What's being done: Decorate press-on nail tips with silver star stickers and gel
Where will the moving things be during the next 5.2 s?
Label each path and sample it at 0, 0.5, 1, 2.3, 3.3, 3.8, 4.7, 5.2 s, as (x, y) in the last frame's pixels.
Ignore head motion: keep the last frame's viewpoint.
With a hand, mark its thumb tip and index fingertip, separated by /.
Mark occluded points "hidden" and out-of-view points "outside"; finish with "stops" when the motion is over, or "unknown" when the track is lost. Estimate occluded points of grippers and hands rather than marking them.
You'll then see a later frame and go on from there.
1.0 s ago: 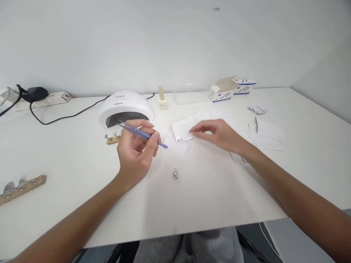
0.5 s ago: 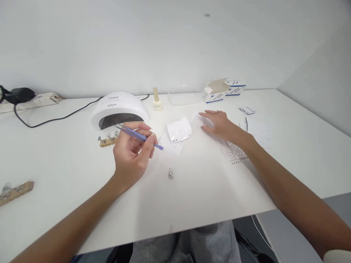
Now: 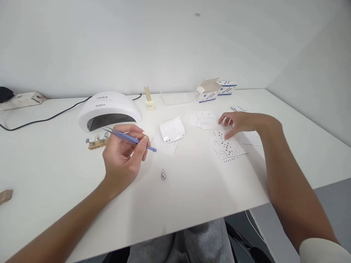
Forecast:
purple tweezers: (131, 139) (129, 134) (140, 140) (157, 151) stops
silver star sticker sheet: (229, 145) (214, 105) (160, 136) (169, 139) (171, 143) stops
left hand: (148, 142)/(141, 134) (144, 136)/(141, 130) (157, 138)/(150, 148) (160, 151)/(156, 159) stops
right hand: (225, 137)/(221, 125) (221, 99)/(224, 107) (169, 139)/(171, 140) (171, 144)/(170, 141) (171, 140)/(172, 146) (171, 139)/(171, 142) (171, 141)/(170, 141) (172, 138)/(170, 140)

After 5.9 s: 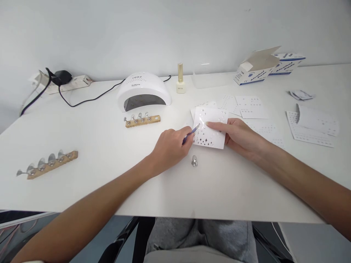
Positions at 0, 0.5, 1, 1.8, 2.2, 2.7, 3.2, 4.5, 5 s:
purple tweezers: (188, 135) (187, 136) (188, 135) (188, 135) (186, 131) (187, 127) (185, 126) (184, 119) (184, 118)
silver star sticker sheet: (210, 128) (210, 128) (210, 127) (210, 128) (210, 127) (213, 125) (214, 125) (222, 121) (219, 134)
left hand: (192, 135)/(187, 143) (191, 135)/(187, 144) (191, 135)/(186, 143) (192, 135)/(187, 143) (190, 131)/(188, 138) (186, 129)/(195, 124) (184, 127)/(190, 126) (184, 122)/(184, 121) (184, 122)/(183, 121)
right hand: (208, 122)/(203, 126) (209, 122)/(203, 125) (209, 122)/(203, 125) (208, 124)/(205, 128) (208, 123)/(203, 124) (210, 121)/(210, 127) (210, 121)/(212, 128) (228, 114)/(230, 105) (194, 167)/(192, 162)

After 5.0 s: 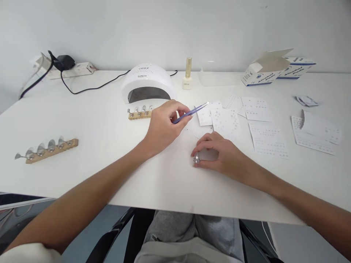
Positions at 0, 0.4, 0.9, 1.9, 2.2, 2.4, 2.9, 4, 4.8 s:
purple tweezers: (189, 113) (191, 111) (194, 128) (194, 130) (194, 130) (194, 130) (194, 130) (194, 130) (187, 100)
nail tip on metal stand: (196, 158) (209, 140) (214, 125) (214, 125) (214, 124) (215, 124) (215, 125) (215, 125) (213, 129)
left hand: (190, 117)/(189, 117) (191, 115)/(191, 116) (199, 129)/(197, 131) (199, 130)/(197, 133) (198, 130)/(197, 134) (199, 130)/(197, 134) (198, 130)/(197, 134) (198, 131)/(197, 134) (193, 105)/(190, 106)
right hand: (195, 164)/(193, 158) (204, 143)/(202, 140) (209, 128)/(210, 123) (209, 127)/(210, 123) (209, 128)/(210, 123) (209, 127)/(210, 123) (209, 127)/(209, 123) (209, 128)/(209, 124) (209, 136)/(208, 132)

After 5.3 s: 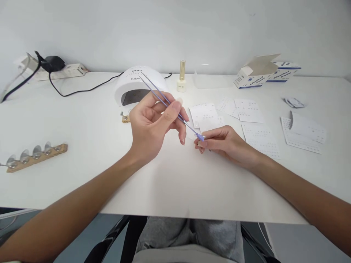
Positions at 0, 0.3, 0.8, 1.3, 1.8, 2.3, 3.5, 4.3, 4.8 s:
nail tip on metal stand: (202, 140) (202, 140) (203, 140) (203, 139) (203, 140) (202, 143) (199, 148) (193, 164) (193, 162)
left hand: (184, 99)/(177, 108) (189, 110)/(181, 115) (192, 112)/(182, 116) (186, 106)/(179, 111) (189, 110)/(182, 113) (189, 109)/(181, 113) (187, 109)/(178, 113) stops
right hand: (200, 144)/(196, 143) (200, 144)/(197, 144) (201, 145)/(197, 145) (201, 144)/(197, 144) (201, 145)/(196, 144) (199, 149)/(198, 149) (198, 152)/(194, 147) (191, 169)/(189, 166) (205, 148)/(200, 145)

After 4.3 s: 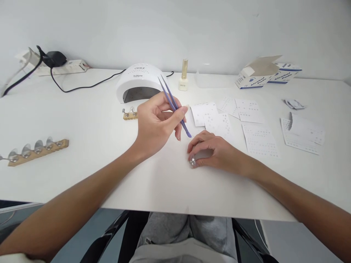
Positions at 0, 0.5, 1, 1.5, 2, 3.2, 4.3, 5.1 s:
purple tweezers: (175, 107) (174, 107) (178, 111) (178, 113) (175, 117) (181, 121) (185, 125) (176, 116)
silver star sticker sheet: (219, 126) (219, 126) (219, 126) (219, 126) (219, 126) (219, 126) (208, 134) (187, 114)
sticker sheet with dense rows: (260, 139) (260, 139) (260, 139) (262, 142) (265, 108) (261, 102) hidden hidden
sticker sheet with sparse rows: (249, 111) (249, 111) (249, 111) (249, 111) hidden hidden (240, 110) (257, 103)
left hand: (190, 108)/(181, 113) (189, 108)/(181, 113) (190, 111)/(182, 115) (190, 112)/(181, 115) (185, 107)/(184, 118) (189, 121)/(184, 132) (192, 126)/(192, 129) (179, 116)/(175, 128)
right hand: (191, 167)/(190, 163) (205, 146)/(201, 143) (262, 94)/(258, 96) (245, 133)/(256, 113) (256, 99)/(254, 92) (261, 95)/(270, 81) (238, 117)/(233, 99) (253, 96)/(238, 93)

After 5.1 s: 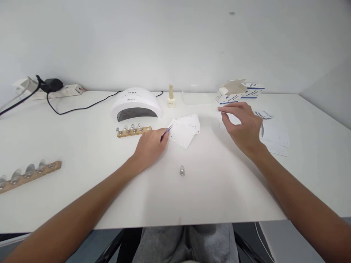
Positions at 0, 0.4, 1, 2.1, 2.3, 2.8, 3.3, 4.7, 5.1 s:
purple tweezers: (166, 131) (168, 127) (175, 136) (178, 144) stops
sticker sheet with sparse rows: (230, 118) (191, 136) (192, 141) (200, 139) (199, 140) (198, 142) stops
left hand: (168, 132)/(166, 142) (179, 129)/(171, 138) (183, 138)/(172, 147) (180, 144)/(179, 150) stops
right hand: (226, 113)/(215, 111) (206, 133)/(196, 141) (191, 139)/(187, 136) (195, 136)/(197, 139) (194, 137)/(198, 139) (194, 135)/(192, 137) stops

